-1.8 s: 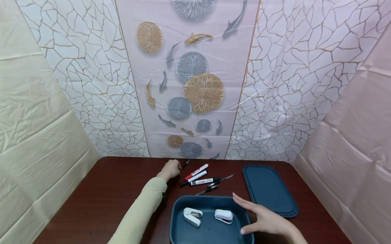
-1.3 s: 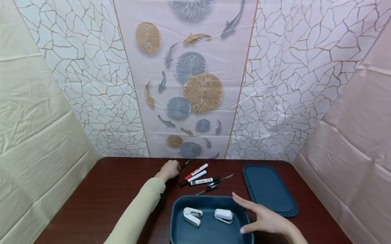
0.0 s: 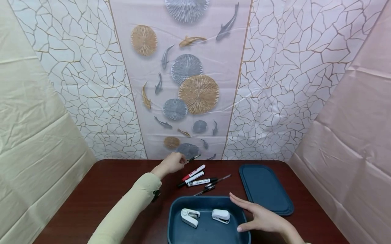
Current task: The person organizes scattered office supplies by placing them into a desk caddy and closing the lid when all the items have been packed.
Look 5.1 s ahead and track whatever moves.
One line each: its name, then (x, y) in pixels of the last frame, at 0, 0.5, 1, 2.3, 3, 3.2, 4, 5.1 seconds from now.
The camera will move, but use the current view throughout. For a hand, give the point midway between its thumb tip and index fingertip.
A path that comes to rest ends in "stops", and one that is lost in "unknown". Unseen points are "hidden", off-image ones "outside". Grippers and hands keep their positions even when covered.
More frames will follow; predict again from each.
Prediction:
clear gel pen with black grip: (190, 160) (191, 147) (190, 137) (207, 149) (209, 191) (210, 203) (209, 229) (208, 231)
left hand: (189, 163) (191, 151) (189, 141) (207, 152) (208, 191) (209, 202) (208, 225) (208, 228)

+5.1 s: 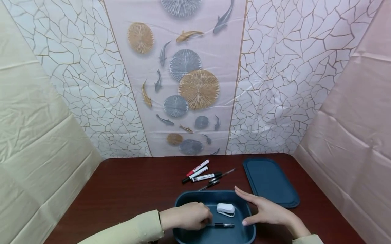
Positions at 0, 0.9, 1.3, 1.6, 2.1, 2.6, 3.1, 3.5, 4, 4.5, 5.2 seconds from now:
left hand: (212, 222) (211, 221) (210, 221) (209, 222) (208, 220) (210, 203) (207, 179) (202, 162) (199, 151) (197, 144) (194, 138)

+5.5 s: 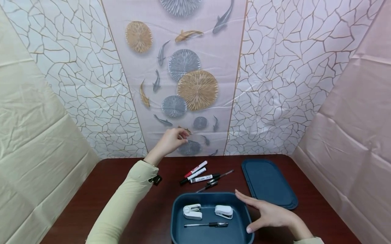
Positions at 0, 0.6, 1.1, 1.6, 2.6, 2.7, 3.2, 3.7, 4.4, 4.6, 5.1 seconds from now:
white marker with red cap: (196, 169) (196, 169) (196, 169) (196, 169) (196, 169) (196, 169) (196, 169) (192, 169) (190, 169) (190, 169) (189, 162)
left hand: (193, 138) (192, 140) (200, 148) (200, 161) (197, 169) (197, 171) (195, 172) (190, 172) (189, 171) (189, 170) (188, 164)

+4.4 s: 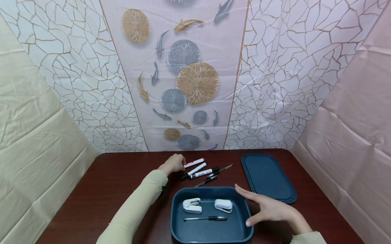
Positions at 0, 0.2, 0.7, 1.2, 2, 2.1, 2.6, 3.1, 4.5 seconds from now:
white marker with red cap: (190, 165) (190, 164) (189, 158) (190, 150) (189, 136) (189, 134) (191, 121) (187, 111) (206, 116)
left hand: (189, 166) (189, 165) (188, 159) (189, 152) (186, 139) (186, 137) (187, 125) (183, 116) (200, 119)

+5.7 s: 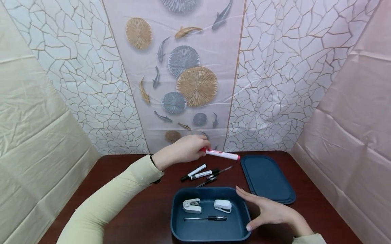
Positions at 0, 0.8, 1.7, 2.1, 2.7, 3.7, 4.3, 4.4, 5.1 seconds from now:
white marker with red cap: (218, 154) (220, 186) (220, 207) (218, 209) (222, 217) (223, 222) (219, 231) stops
left hand: (212, 152) (214, 180) (213, 198) (212, 204) (214, 212) (214, 218) (215, 213) (215, 211) (220, 191)

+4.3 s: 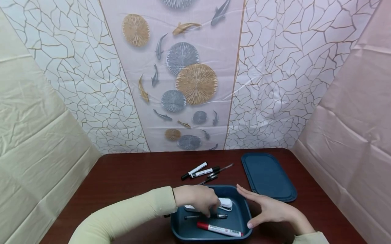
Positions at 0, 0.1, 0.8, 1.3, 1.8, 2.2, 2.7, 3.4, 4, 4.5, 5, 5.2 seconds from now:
left hand: (215, 212) (216, 209) (220, 190) (220, 179) (213, 167) (210, 158) (207, 154) (203, 160) (199, 166) (197, 170) stops

